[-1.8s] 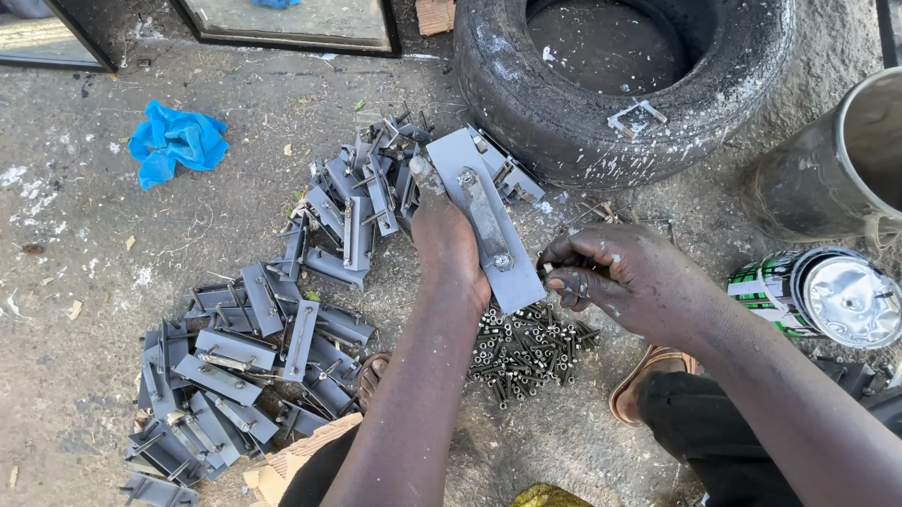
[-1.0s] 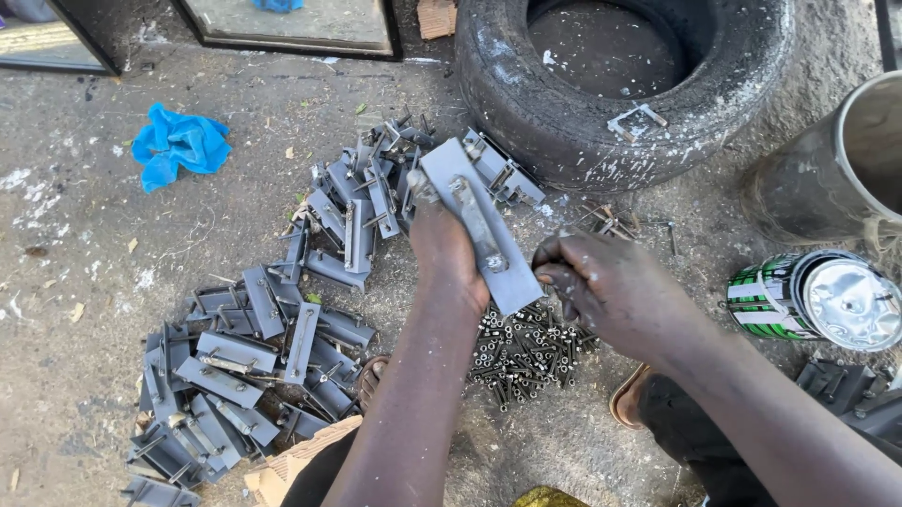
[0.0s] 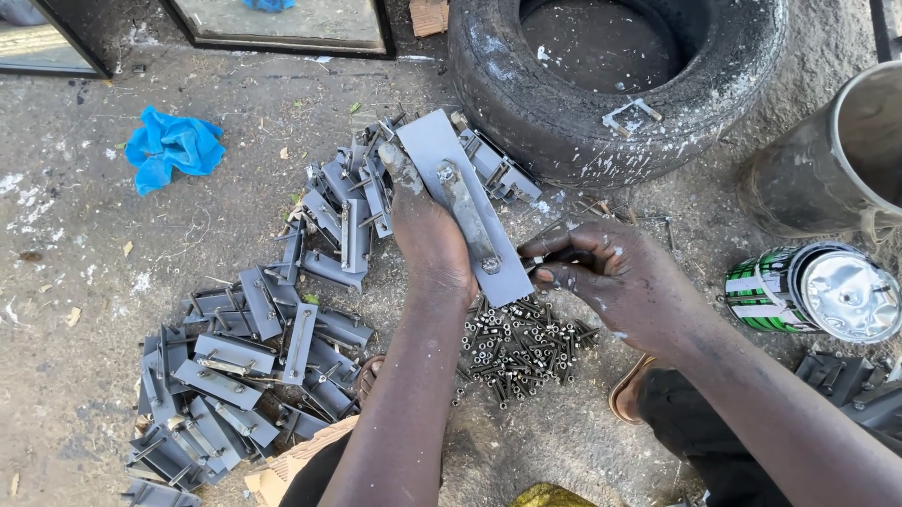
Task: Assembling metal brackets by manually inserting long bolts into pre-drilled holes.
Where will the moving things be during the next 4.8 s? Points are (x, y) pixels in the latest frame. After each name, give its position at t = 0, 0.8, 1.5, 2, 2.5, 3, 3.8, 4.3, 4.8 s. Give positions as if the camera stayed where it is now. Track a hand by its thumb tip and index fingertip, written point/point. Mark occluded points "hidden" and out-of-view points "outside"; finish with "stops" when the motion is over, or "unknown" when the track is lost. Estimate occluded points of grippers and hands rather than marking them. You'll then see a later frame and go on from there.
grey metal bracket with bolts: (465, 208) (474, 207) (470, 206) (472, 215) (463, 215) (478, 213) (493, 228) stops
left hand: (412, 163)/(447, 162) (437, 162)/(462, 156) (408, 173)/(448, 165) (413, 178)/(456, 176) (401, 179)/(445, 168) (413, 173)/(459, 166) (445, 158)/(484, 157) (441, 152)/(454, 151) (460, 146)/(472, 141)
right hand: (535, 272)/(523, 256) (536, 267)/(530, 264) (560, 267)/(546, 258) (548, 273)/(533, 245) (548, 281)/(529, 243) (544, 282)/(543, 281) (529, 284)/(526, 293) (523, 287)/(505, 310) (515, 290)/(513, 311)

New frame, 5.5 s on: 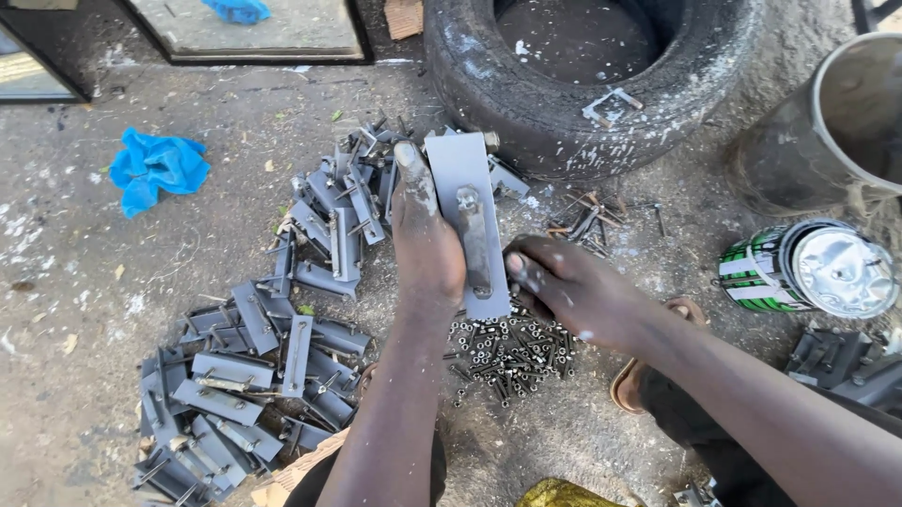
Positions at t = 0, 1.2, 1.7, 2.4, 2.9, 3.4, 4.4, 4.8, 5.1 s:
grey metal bracket with bolts: (469, 225) (455, 225) (465, 228) (813, 263) outside hidden hidden hidden hidden
left hand: (411, 158)/(471, 165) (394, 161)/(442, 177) (398, 160)/(461, 178) outside/(813, 195) outside outside (526, 201)/(526, 213) (522, 183)/(531, 189) (495, 184)/(491, 178)
right hand: (518, 269)/(512, 290) (524, 290)/(508, 321) (536, 284)/(522, 301) (808, 303)/(827, 262) outside (877, 373)/(852, 353) (511, 192)/(509, 164) (500, 200)/(515, 180) (519, 153)/(521, 152)

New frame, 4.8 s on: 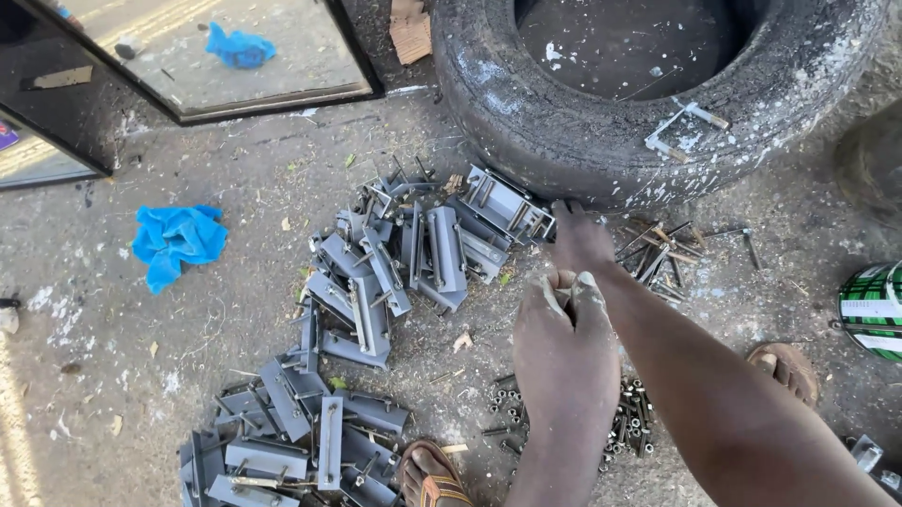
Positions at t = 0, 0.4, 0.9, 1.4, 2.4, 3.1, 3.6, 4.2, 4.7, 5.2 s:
grey metal bracket with bolts: hidden (563, 270) (547, 374) (583, 403) (560, 388) (549, 389) (545, 404) outside (494, 379) (494, 374)
small steel hex nut: hidden hidden hidden hidden hidden hidden hidden hidden (644, 451) outside
left hand: (577, 291)/(588, 291) (539, 318)/(532, 292) (433, 313)/(533, 256) (476, 312)/(594, 290) (477, 328)/(534, 317) (485, 323)/(527, 320) (485, 343)/(545, 365) (555, 495)/outside (431, 335)/(477, 320) (415, 346)/(444, 318)
right hand: (543, 249)/(558, 223) (563, 209)/(565, 199) (459, 231)/(449, 256) (623, 317)/(624, 323) (581, 398)/(577, 394) (555, 386)/(550, 378) (608, 340)/(595, 327) (849, 411)/(788, 380) (665, 458)/(669, 449) outside/(585, 501)

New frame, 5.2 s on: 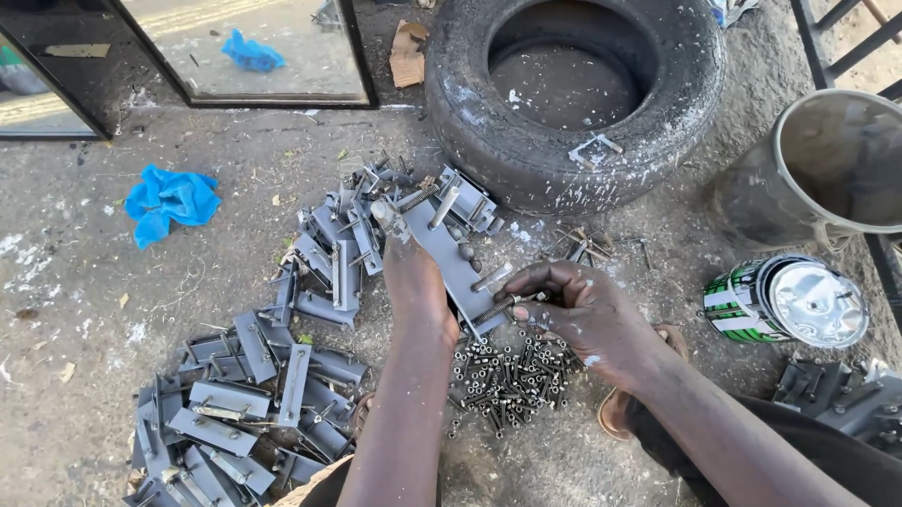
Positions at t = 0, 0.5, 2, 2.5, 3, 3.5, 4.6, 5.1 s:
grey metal bracket with bolts: (454, 265) (453, 265) (462, 266) (464, 266) (470, 281) (474, 286) (476, 297) (480, 297)
small steel hex nut: (540, 296) (516, 308) (515, 310) (514, 310) (520, 312) (520, 308) (510, 313) (509, 318)
small steel hex nut: hidden hidden hidden hidden hidden (533, 267) (533, 277) (534, 286)
left hand: (404, 235)/(423, 226) (391, 213)/(410, 206) (405, 224)/(443, 222) (400, 237)/(440, 232) (405, 247)/(446, 241) (415, 246)/(429, 242) (426, 239)/(441, 236) (433, 236)/(434, 235)
right hand: (513, 312)/(504, 289) (513, 291)/(508, 318) (533, 301)/(532, 320) (533, 326)/(521, 324) (561, 268)/(540, 255) (539, 285)/(527, 257) (532, 289)/(522, 272) (536, 286)/(532, 294)

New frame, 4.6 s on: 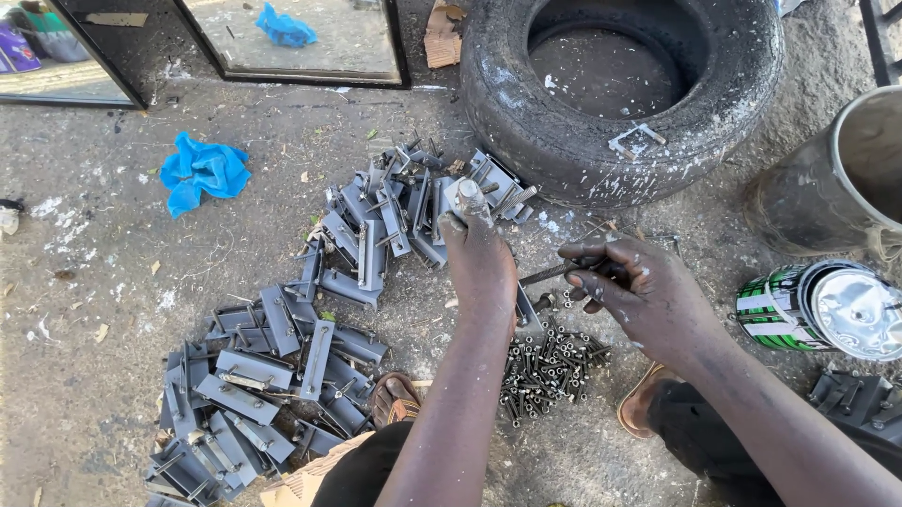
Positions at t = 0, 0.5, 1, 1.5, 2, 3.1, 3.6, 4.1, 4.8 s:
grey metal bracket with bolts: (513, 282) (517, 282) (515, 278) (514, 279) (522, 277) (518, 263) (526, 273) (519, 267) (533, 254)
small steel hex nut: (547, 300) (547, 304) (556, 304) (553, 305) (561, 305) (561, 303) (562, 301) (563, 298) (577, 296)
left hand: (466, 219)/(480, 218) (476, 216)/(473, 216) (465, 220)/(474, 215) (468, 216)/(483, 218) (473, 221)/(494, 222) (476, 210)/(473, 214) (485, 209)/(482, 224) (489, 195)/(490, 220) (483, 211)/(492, 215)
right hand: (576, 276)/(566, 258) (580, 274)/(574, 281) (597, 274)/(587, 281) (582, 279)/(577, 272) (589, 286)/(595, 266) (607, 244)/(610, 279) (606, 308)/(599, 301) (568, 295)/(571, 291) (623, 223)/(610, 217)

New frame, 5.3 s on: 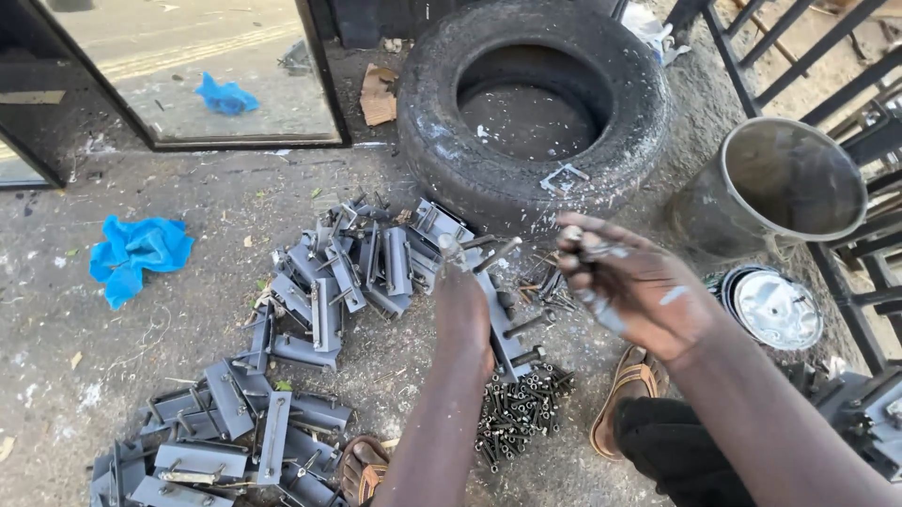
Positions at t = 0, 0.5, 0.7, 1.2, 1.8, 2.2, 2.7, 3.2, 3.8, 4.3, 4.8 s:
grey metal bracket with bolts: (493, 313) (489, 312) (494, 314) (493, 324) (499, 323) (495, 324) (495, 324) (496, 324) (503, 313) (509, 323) (512, 324)
small steel hex nut: (547, 318) (536, 323) (542, 328) (537, 332) (546, 336) (543, 332) (545, 337) (546, 338) (555, 339) stops
small steel hex nut: (572, 234) (562, 228) (543, 239) (525, 254) (539, 261) (531, 252) (530, 257) (531, 260) (536, 261) (547, 269) (552, 271)
left hand: (449, 266)/(451, 265) (451, 268)/(443, 273) (452, 268)/(441, 276) (464, 283)/(440, 271) (473, 262)/(466, 264) (461, 265)/(459, 271) (466, 261)/(459, 263) (468, 265)/(464, 266) (464, 261)/(474, 263) (482, 253)/(477, 266) (491, 252)/(490, 259)
right hand: (597, 242)/(572, 219) (566, 242)/(561, 225) (555, 257)/(546, 242) (532, 263)/(520, 251) (547, 252)/(544, 261) (540, 244)/(541, 247) (546, 253)/(547, 256) (545, 263)/(541, 259) (577, 233)/(554, 228) (542, 253)/(541, 248) (539, 252)/(534, 242)

